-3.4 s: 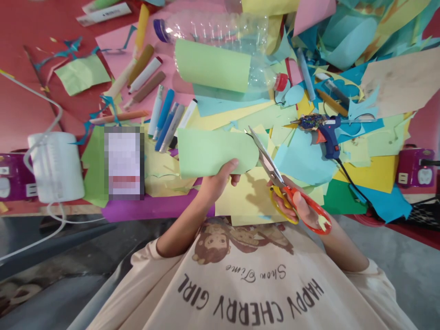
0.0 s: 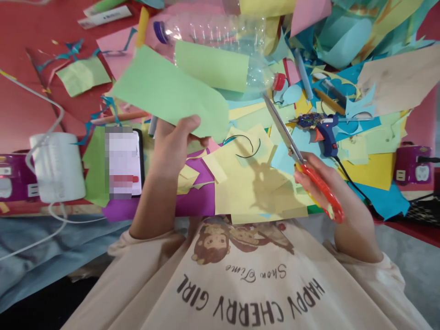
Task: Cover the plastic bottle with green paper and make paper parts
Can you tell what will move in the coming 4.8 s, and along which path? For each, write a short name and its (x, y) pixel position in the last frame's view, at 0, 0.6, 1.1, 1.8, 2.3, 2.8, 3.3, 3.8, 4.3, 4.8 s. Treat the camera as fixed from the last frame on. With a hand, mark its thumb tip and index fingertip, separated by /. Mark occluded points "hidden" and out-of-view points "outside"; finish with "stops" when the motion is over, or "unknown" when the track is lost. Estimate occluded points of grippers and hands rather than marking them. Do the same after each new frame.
scissors with red and yellow handles: hidden (251, 124) (240, 111) (240, 111) (240, 111) (240, 111) (240, 111) (255, 118) (252, 118) (326, 117)
rounded light green paper piece: (172, 93) (212, 91) (247, 124) (251, 145) (245, 149) (241, 114) (248, 119) (228, 116) (223, 112) (229, 107)
left hand: (199, 119)/(199, 114) (219, 114)/(216, 110) (245, 139)/(244, 136) (237, 127)/(234, 117) (238, 127)/(233, 125) (232, 122)/(222, 113) (241, 132)/(236, 122) (227, 124)/(226, 112) (225, 120)/(220, 110) (227, 127)/(228, 111)

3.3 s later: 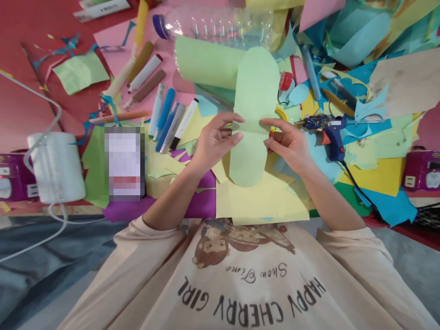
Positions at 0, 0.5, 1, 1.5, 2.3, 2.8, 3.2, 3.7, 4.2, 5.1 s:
scissors with red and yellow handles: (276, 115) (260, 119) (256, 118) (337, 121) (338, 173) (319, 167) (323, 168) (315, 166) stops
rounded light green paper piece: (252, 121) (231, 118) (226, 114) (232, 108) (249, 135) (249, 140) (249, 139) (254, 146) stops
left hand: (245, 135)/(240, 123) (230, 125)/(229, 113) (228, 123)/(223, 111) (230, 128)/(231, 112) (244, 155)/(248, 135) (243, 157)/(248, 135) (243, 158)/(246, 134) (245, 162)/(250, 137) (246, 163)/(251, 140) (246, 164)/(253, 140)
right hand: (263, 141)/(260, 125) (268, 139)/(255, 127) (257, 130)/(246, 109) (324, 166)/(327, 142) (324, 182)/(330, 172) (314, 181)/(313, 161) (316, 184)/(316, 163) (308, 182)/(308, 163) (307, 181)/(307, 163) (306, 182)/(303, 164)

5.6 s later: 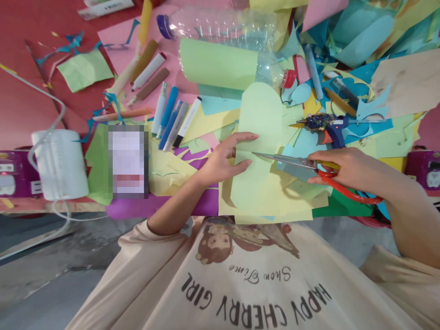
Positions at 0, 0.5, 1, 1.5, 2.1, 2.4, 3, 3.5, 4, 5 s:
scissors with red and yellow handles: (314, 166) (312, 166) (308, 166) (309, 166) (306, 166) (302, 166) (301, 166) (315, 165) (322, 162) (328, 153)
rounded light green paper piece: (258, 147) (259, 147) (261, 146) (260, 148) (261, 147) (261, 148) (259, 148) (245, 164) (242, 165) (231, 193)
rounded light green paper piece: hidden hidden hidden hidden hidden hidden hidden (244, 114) (241, 114) (253, 177)
left hand: (248, 161)/(255, 138) (248, 162)/(257, 139) (249, 163)/(259, 140) (250, 162)/(260, 140) (250, 163)/(260, 140) (250, 164)/(262, 141) (250, 163)/(262, 140) (236, 147)/(243, 131) (233, 135)/(237, 138) (245, 164)/(262, 161)
right hand: (307, 180)/(305, 166) (305, 183)/(305, 165) (301, 182)/(300, 166) (301, 183)/(302, 166) (299, 182)/(298, 166) (293, 182)/(297, 167) (294, 181)/(295, 168) (305, 174)/(312, 163) (318, 170)/(322, 159) (297, 166)/(293, 156)

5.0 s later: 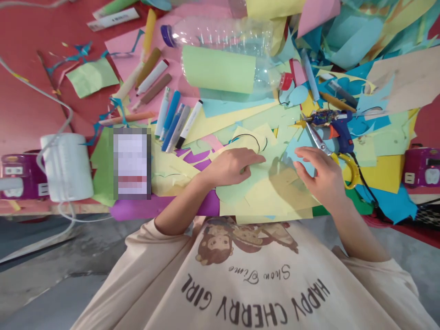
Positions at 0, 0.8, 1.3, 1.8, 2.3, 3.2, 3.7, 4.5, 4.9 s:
rounded light green paper piece: (232, 192) (227, 190) (227, 190) (227, 190) (227, 190) hidden hidden (238, 182) (236, 182)
rounded light green paper piece: (253, 176) (249, 165) (249, 165) (249, 165) (249, 165) hidden hidden (262, 159) (258, 159)
large yellow paper sheet: (234, 117) (234, 117) (237, 113) (235, 109) (246, 103) (258, 179) (256, 179) (347, 192) (335, 177)
left hand: (245, 165)/(262, 161) (227, 130)/(233, 115) (222, 119)/(228, 121) (223, 126)/(227, 107) (210, 108)/(218, 104) (219, 153)/(220, 139) (198, 154)/(205, 142) (242, 173)/(234, 163) (234, 166)/(235, 164)
right hand: (297, 165)/(292, 155) (255, 156)/(250, 146) (253, 133)/(243, 128) (248, 124)/(236, 110) (267, 126)/(253, 107) (288, 194)/(280, 189) (307, 155)/(297, 155) (396, 170)/(388, 171) (311, 173)/(313, 151)

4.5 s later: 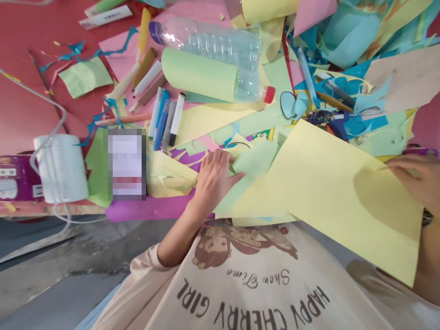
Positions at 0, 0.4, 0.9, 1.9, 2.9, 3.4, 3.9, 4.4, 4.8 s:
rounded light green paper piece: (234, 183) (231, 183) (209, 165) (235, 146) (236, 143) (234, 139) stops
rounded light green paper piece: (258, 159) (254, 160) (216, 174) (286, 144) (273, 64) stops
large yellow paper sheet: (344, 192) (331, 177) (285, 187) (277, 192) (279, 187) stops
left hand: (239, 173)/(230, 164) (230, 167)/(231, 164) (196, 140)/(205, 152) (242, 172)/(249, 158) (247, 182)/(251, 162) (245, 180)/(249, 159) stops
right hand: (392, 170)/(384, 172) (308, 173)/(310, 152) (252, 201)/(244, 179) (300, 145)/(307, 151) (258, 184)/(257, 157) (260, 183)/(256, 159) (261, 156)/(260, 136) (261, 155)/(256, 136) (255, 171)/(245, 155)

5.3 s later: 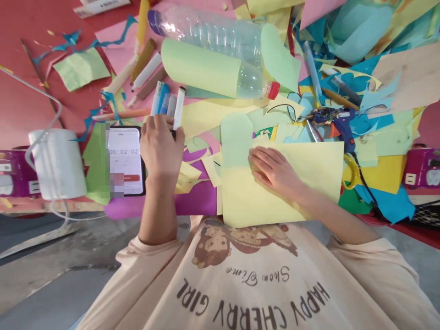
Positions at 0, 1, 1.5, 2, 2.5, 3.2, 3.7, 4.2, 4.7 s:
rounded light green paper piece: (236, 139) (236, 139) (236, 139) (236, 139) (238, 134) (239, 131) (239, 131) (239, 132) (238, 135)
white marker with black end: (179, 110) (263, 153) (268, 150) (300, 142) (284, 141) (289, 144) (284, 146) (282, 146) (288, 145)
black marker cap: (174, 135) (220, 151) (245, 160) (177, 110) stops
left hand: (177, 132)/(174, 124) (249, 163)/(250, 161) (252, 164)/(253, 155) (224, 152)/(228, 133) (252, 172)/(255, 154) (253, 174)/(256, 152) (253, 174)/(256, 152) (253, 174)/(256, 152) (247, 166)/(250, 150)
right hand: (255, 172)/(247, 158) (259, 163)/(251, 155) (260, 150)/(250, 153) (288, 137)/(283, 137) (266, 136)/(262, 138) (268, 135)/(273, 146) (264, 139)/(272, 150) (264, 139)/(272, 150) (269, 134)/(269, 144)

